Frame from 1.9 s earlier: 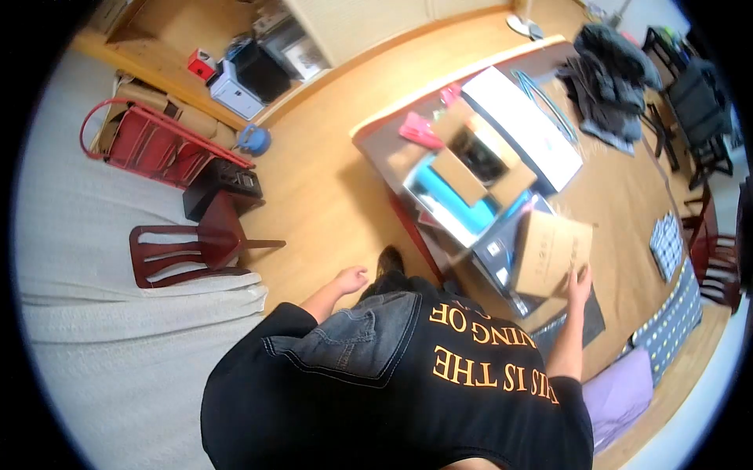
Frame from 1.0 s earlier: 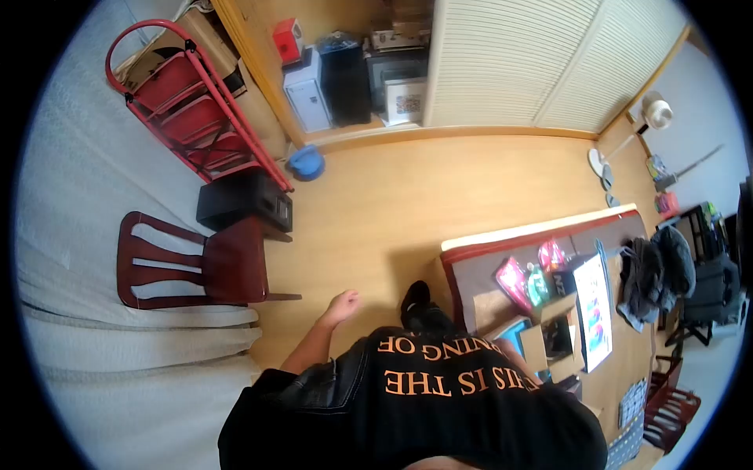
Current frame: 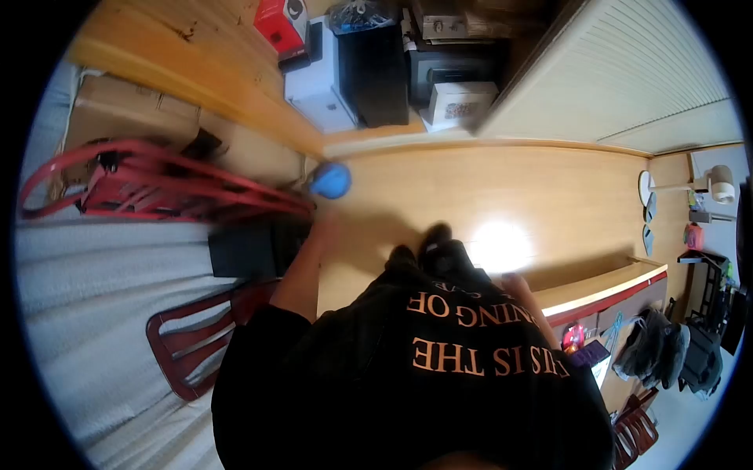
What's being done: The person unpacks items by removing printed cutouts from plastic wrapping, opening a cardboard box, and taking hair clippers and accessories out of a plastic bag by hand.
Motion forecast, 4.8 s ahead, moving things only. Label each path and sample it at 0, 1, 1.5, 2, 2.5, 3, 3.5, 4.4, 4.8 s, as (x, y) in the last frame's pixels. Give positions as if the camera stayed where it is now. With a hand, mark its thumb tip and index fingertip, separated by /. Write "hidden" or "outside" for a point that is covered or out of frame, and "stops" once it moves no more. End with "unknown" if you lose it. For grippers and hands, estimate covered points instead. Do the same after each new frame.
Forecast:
translucent plastic bag with clipper accessories: (360, 16) (360, 16) (370, 22) (383, 20) (482, 168) (526, 368) (503, 440) outside outside
left hand: (340, 222)/(336, 213) (357, 9)/(352, 4) (361, 10)/(361, 3) (370, 10)/(371, 7) (480, 159)/(486, 157) (524, 373)/(524, 372) (497, 447)/(498, 445) outside outside
right hand: (500, 281)/(500, 274) (476, 181)/(476, 183) (450, 155)/(453, 157) (440, 163)/(443, 165) (462, 266)/(466, 260) (511, 386)/(520, 389) (493, 452)/(496, 453) outside outside

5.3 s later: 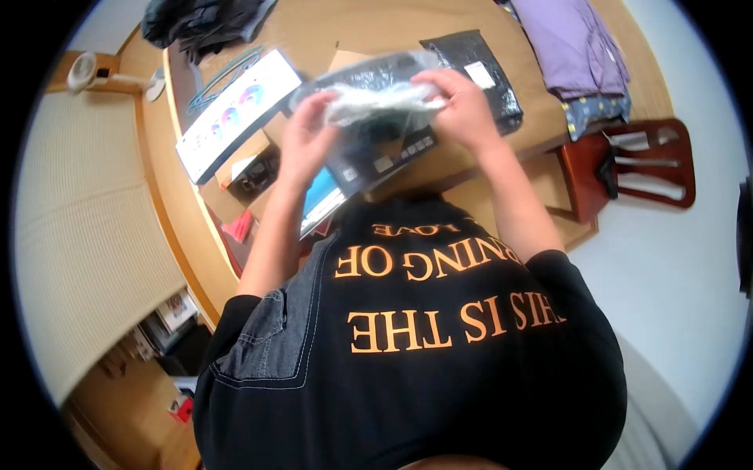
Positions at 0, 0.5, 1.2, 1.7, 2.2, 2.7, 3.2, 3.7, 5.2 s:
translucent plastic bag with clipper accessories: (372, 113) (389, 92) (375, 90) (375, 93) (374, 70) (372, 58) (366, 36) (370, 63) (371, 89)
black and silver hair clipper: hidden hidden hidden hidden (369, 80) (366, 63) (362, 40) (357, 66) (359, 91)
left hand: (339, 128)/(337, 96) (334, 106)/(329, 88) (290, 106)/(286, 105) (340, 123)/(338, 105) (272, 98)/(270, 86) (272, 108)/(274, 71) (253, 129)/(250, 54) (331, 125)/(293, 90) (327, 142)/(288, 113)
right hand: (431, 96)/(418, 84) (418, 60)/(417, 53) (434, 48)/(437, 51) (440, 50)/(441, 52) (473, 36)/(487, 39) (551, 42)/(495, 4) (579, 85)/outside (515, 56)/(466, 20) (526, 98)/(496, 43)

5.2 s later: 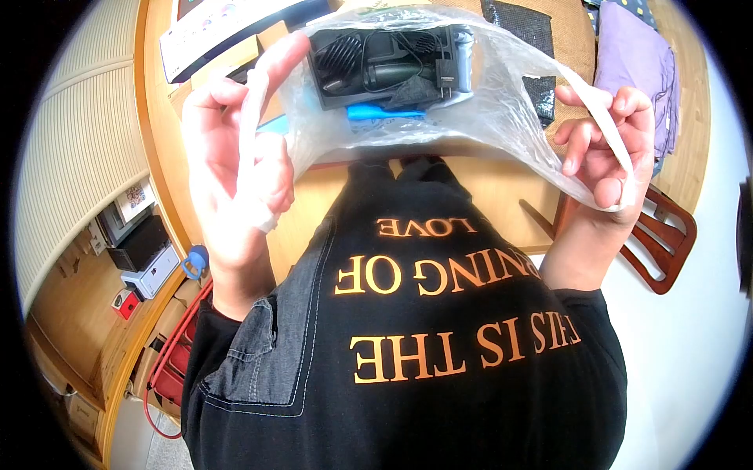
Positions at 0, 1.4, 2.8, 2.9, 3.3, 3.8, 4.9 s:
translucent plastic bag with clipper accessories: (398, 80) (345, 90) (469, 43) (424, 12) (367, 20) (441, 55) (376, 76)
black and silver hair clipper: (372, 75) (323, 94) (447, 61) (404, 29) (355, 33) (423, 70) (370, 68)
left hand: (281, 174)/(237, 80) (202, 164)/(201, 71) (198, 142)/outside (158, 147)/outside (129, 96)/outside (223, 96)/outside (255, 126)/(269, 56)
right hand: (611, 214)/(610, 92) (610, 198)/(597, 70) (665, 168)/(630, 50) (661, 161)/(625, 36) (646, 158)/(610, 25) (668, 94)/(675, 49) (385, 70)/(381, 64)

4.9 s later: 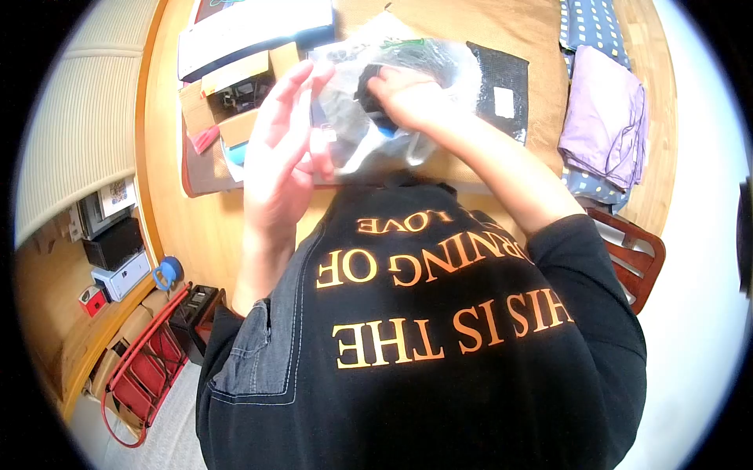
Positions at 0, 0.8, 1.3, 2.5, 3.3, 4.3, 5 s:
translucent plastic bag with clipper accessories: (394, 96) (393, 93) (378, 91) (356, 71) (366, 83) (372, 86) (378, 86)
black and silver hair clipper: (372, 94) hidden hidden (470, 27) (375, 136) (342, 136) (343, 140)
left hand: (296, 117)/(306, 65) (272, 127)/(273, 73) (191, 112)/(203, 55) (239, 8)/outside (309, 99)/(338, 96) (284, 117)/(314, 76) (269, 122)/(304, 75)
right hand: (385, 98)/(381, 92) (341, 106)/(347, 99) (359, 106)/(362, 104) outside (382, 82)/(333, 114) (353, 169)/(349, 111) (378, 161)/(346, 138)

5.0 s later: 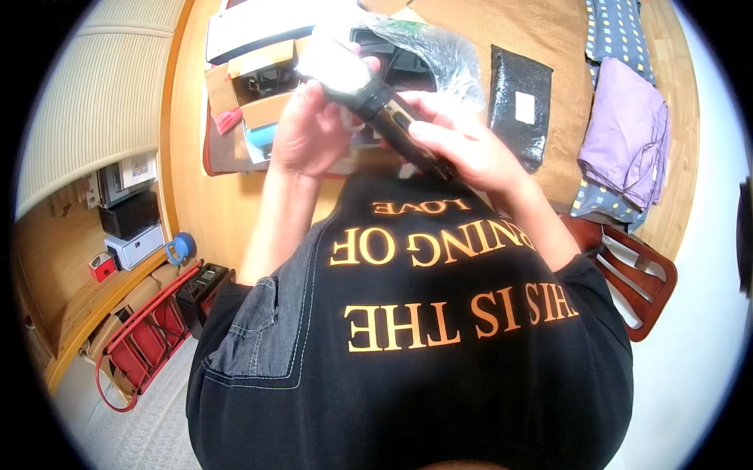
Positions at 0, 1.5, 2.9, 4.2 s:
translucent plastic bag with clipper accessories: (414, 63) (409, 56) (437, 73) (440, 76)
black and silver hair clipper: (379, 106) (388, 104) (415, 116) (423, 58)
left hand: (313, 80)/(347, 50) (336, 83)/(365, 54) (248, 79)/outside (239, 87)/outside
right hand: (410, 125)/(382, 106) (412, 122)/(389, 119) (446, 126)/(434, 107) (445, 76)/(439, 51)

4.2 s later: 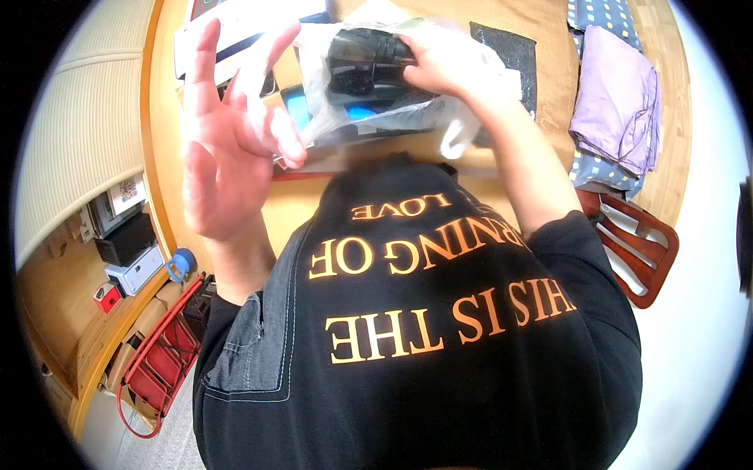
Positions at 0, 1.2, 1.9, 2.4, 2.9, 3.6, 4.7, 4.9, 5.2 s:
translucent plastic bag with clipper accessories: (386, 80) (360, 82) (373, 73) (373, 70) (336, 92) (336, 106) (352, 106) stops
black and silver hair clipper: (386, 49) (383, 119) (358, 135) (358, 132) (372, 72) hidden hidden hidden hidden
left hand: (166, 155)/(219, 21) (314, 102)/(329, 40) (275, 102)/(317, 57) (290, 105)/(320, 69) (324, 119)/(302, 46) (316, 158)/(314, 102) (202, 169)/(196, 146) (201, 173)/(195, 149) (201, 178)/(194, 153)
right hand: (411, 66)/(402, 40) (417, 141)/(381, 97) (396, 188)/(363, 101) (392, 185)/(363, 100) (496, 63)/(428, 54) unknown

